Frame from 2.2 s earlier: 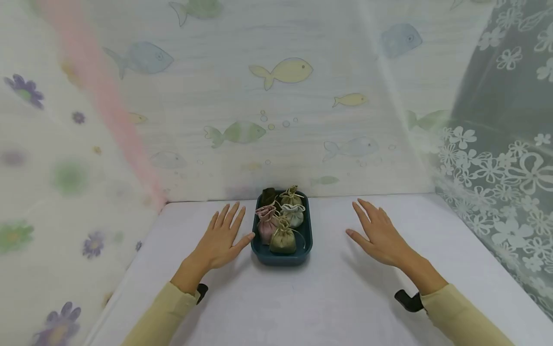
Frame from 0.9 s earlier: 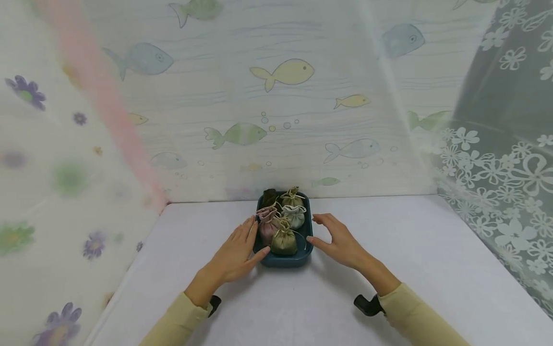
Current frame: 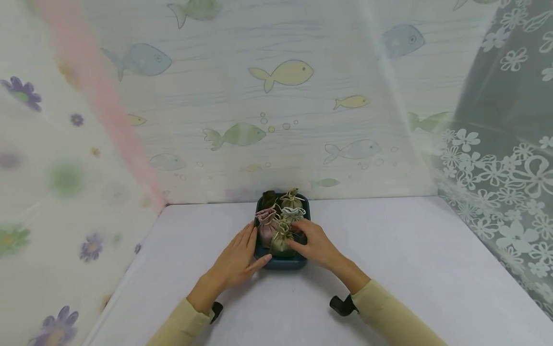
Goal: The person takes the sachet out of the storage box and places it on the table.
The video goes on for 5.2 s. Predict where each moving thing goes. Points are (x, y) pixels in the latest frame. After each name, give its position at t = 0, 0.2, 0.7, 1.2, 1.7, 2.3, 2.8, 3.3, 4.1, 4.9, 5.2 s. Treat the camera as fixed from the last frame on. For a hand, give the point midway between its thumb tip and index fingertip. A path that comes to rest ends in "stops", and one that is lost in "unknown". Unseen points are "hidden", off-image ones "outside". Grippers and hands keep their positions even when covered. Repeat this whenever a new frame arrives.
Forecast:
olive green drawstring sachet: (282, 243) (281, 243) (280, 244) (286, 239) (298, 223) (336, 215) (353, 205) (361, 203) (365, 207) stops
right hand: (285, 234) (282, 235) (282, 241) (290, 233) (303, 219) (337, 209) (354, 198) (362, 197) (366, 199) (377, 208) (369, 211)

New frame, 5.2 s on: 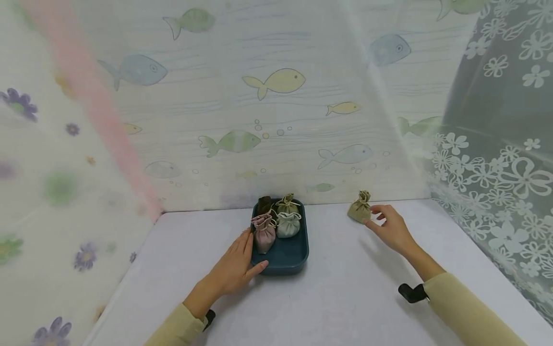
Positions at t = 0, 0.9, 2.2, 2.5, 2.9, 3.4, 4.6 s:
right hand: (364, 214) (331, 221) (296, 217) (293, 217) (289, 218) (288, 219) (289, 214)

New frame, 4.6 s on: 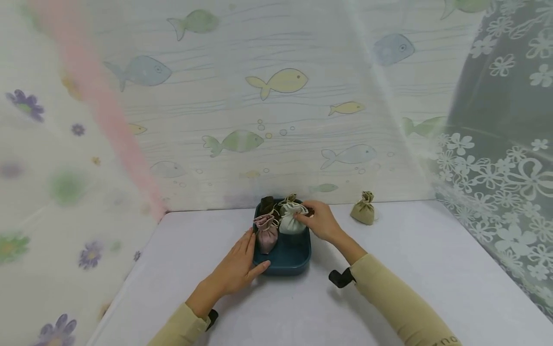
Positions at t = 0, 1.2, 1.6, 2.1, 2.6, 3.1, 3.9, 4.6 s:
pale blue drawstring sachet: (292, 220) (322, 211) (330, 209) (332, 211) stops
right hand: (292, 214) (324, 202) (332, 201) (333, 202) (332, 204) (334, 207) (338, 207) (343, 210)

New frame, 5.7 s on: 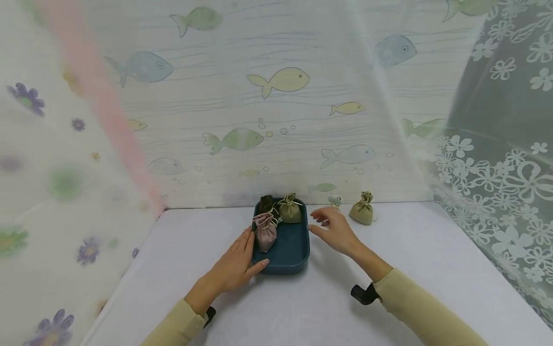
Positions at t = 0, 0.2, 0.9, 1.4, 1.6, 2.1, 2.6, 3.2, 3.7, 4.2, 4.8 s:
pink drawstring sachet: (265, 234) (265, 234) (265, 234) (264, 233) (263, 234) (264, 236) (264, 235) (270, 227) (286, 226) (311, 229) (348, 228)
right hand: (307, 221) (295, 222) (272, 225) (266, 226) (265, 228) (265, 228) (265, 228) (272, 220) (289, 219) (313, 221) (351, 220)

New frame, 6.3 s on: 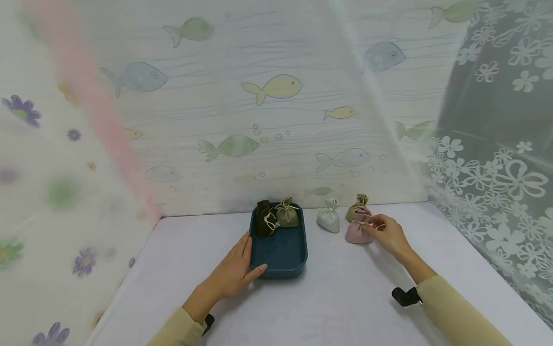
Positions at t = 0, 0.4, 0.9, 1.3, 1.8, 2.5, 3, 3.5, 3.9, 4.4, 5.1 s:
olive green drawstring sachet: (287, 215) (287, 215) (287, 215) (287, 215) (287, 215) (287, 215) (283, 216) (284, 219) (285, 220) (288, 217) (308, 221)
right hand: (364, 225) (365, 232) (347, 233) (328, 230) (305, 219) (289, 209) (286, 210) (287, 214) (287, 213) (290, 205) (311, 210)

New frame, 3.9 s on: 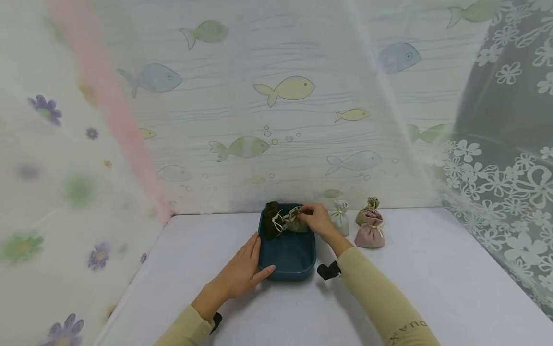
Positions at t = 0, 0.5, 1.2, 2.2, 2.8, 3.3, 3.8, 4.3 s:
olive green drawstring sachet: (296, 221) (298, 217) (318, 222) (339, 235) (342, 243) (342, 243) (342, 244) hidden
right hand: (296, 214) (300, 207) (321, 212) (342, 227) (345, 235) (346, 235) (347, 239) (313, 230)

